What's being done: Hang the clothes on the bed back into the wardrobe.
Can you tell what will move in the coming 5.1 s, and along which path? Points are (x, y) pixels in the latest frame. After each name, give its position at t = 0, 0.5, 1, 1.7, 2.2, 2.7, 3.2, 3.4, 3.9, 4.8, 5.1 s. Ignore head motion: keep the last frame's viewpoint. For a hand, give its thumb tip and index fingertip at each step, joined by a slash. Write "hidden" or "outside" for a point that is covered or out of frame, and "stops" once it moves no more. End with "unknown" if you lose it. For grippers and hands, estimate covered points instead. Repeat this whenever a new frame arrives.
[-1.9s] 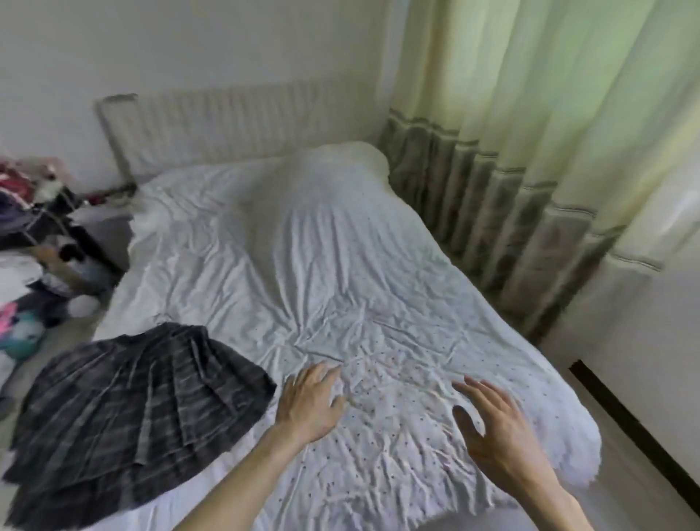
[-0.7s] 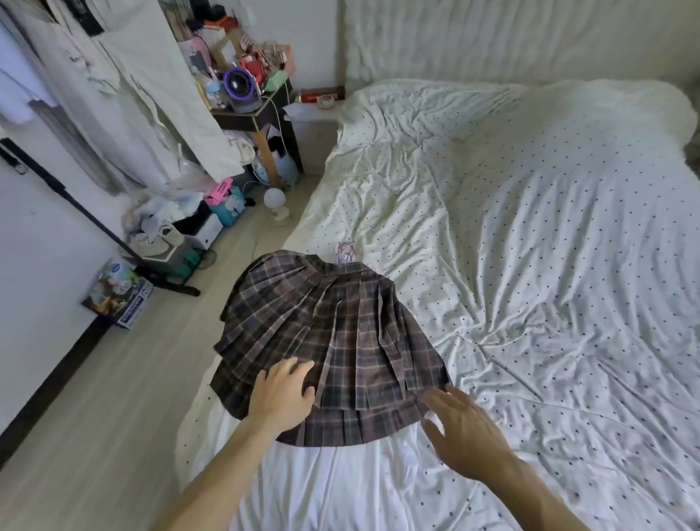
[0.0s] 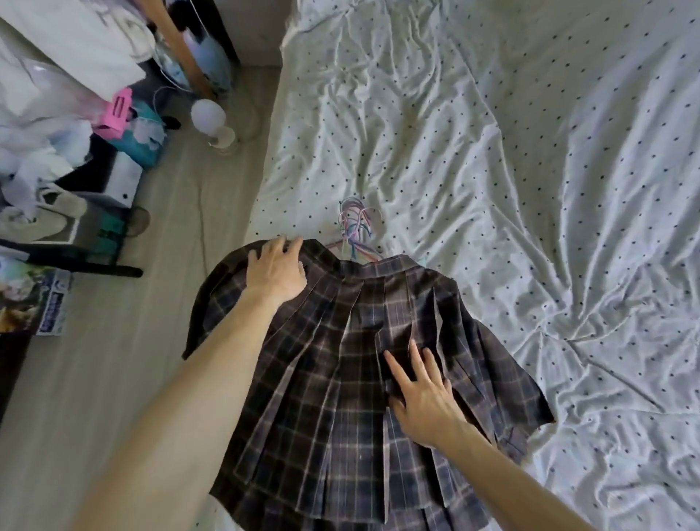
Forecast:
dark plaid pleated skirt on pink hanger: (350, 383) (357, 383) (383, 458) outside hidden hidden hidden hidden hidden hidden hidden
left hand: (300, 262)/(298, 235) (291, 259)/(284, 259) (337, 411)/(333, 387) outside unknown
right hand: (392, 394)/(391, 348) (398, 396)/(402, 362) (423, 439)/(421, 424) outside unknown

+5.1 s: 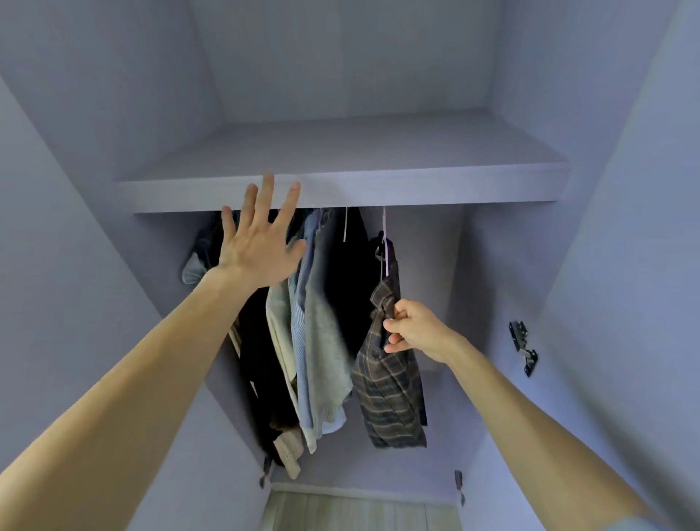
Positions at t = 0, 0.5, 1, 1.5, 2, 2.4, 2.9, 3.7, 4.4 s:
dark plaid pleated skirt on pink hanger: (388, 367) (374, 317) (374, 314) (377, 337) stops
left hand: (304, 238)/(292, 182) (308, 201)/(288, 163) (308, 206)/(289, 165) (201, 479)/(181, 436) unknown
right hand: (386, 324)/(387, 321) (373, 278)/(374, 275) (375, 286)/(380, 285) (283, 392)/(270, 373) unknown

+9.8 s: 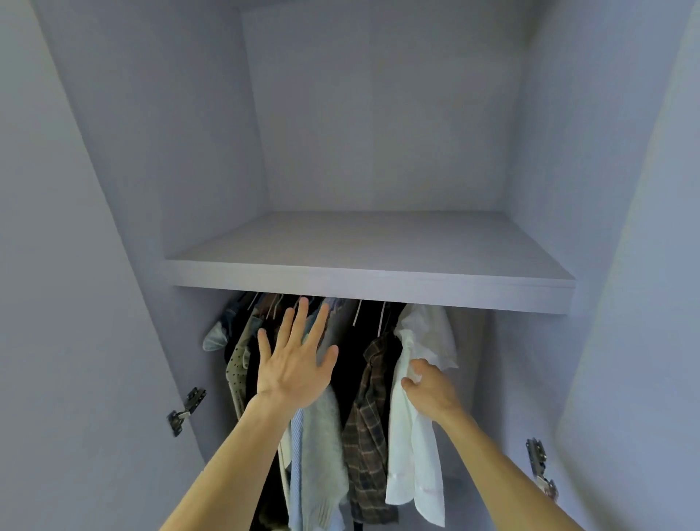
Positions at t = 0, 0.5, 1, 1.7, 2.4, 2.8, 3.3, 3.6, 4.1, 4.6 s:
left hand: (333, 341)/(321, 300) outside unknown
right hand: (405, 378)/(410, 361) outside unknown

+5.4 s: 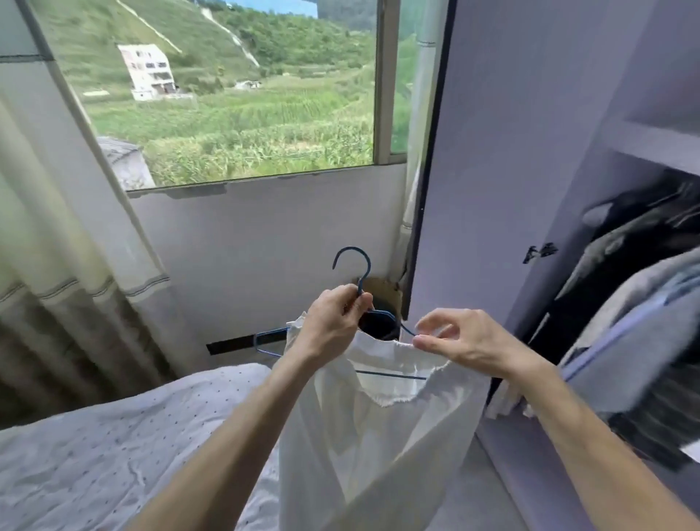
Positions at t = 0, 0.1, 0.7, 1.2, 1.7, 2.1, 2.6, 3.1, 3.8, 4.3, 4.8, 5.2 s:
long white elastic-waist skirt on blue hanger: (372, 438) (383, 422) (498, 418) (549, 517) outside outside outside outside outside outside hidden hidden
left hand: (365, 295)/(364, 311) (392, 279)/(383, 297) (574, 301)/(545, 311) (660, 374)/(683, 363) outside outside outside outside outside (416, 392)/(415, 370) outside outside
right hand: (412, 340)/(414, 336) (446, 333)/(446, 326) (603, 436)/(639, 458) (606, 470)/(612, 484) outside outside outside outside outside (507, 389)/(503, 375) (266, 459)/(258, 441) outside

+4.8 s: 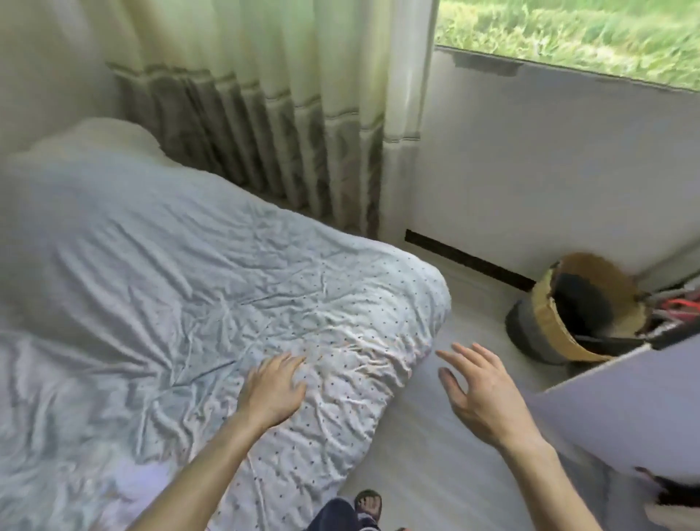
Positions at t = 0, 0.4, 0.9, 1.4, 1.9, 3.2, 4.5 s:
cream strappy dress on wire hanger: hidden outside outside outside outside outside (368, 427)
left hand: (304, 377)/(303, 354) (171, 525)/(162, 499) outside outside outside outside (274, 220)/(282, 231)
right hand: (441, 370)/(438, 348) (276, 424)/(268, 401) outside outside outside outside (453, 206)/(422, 188)

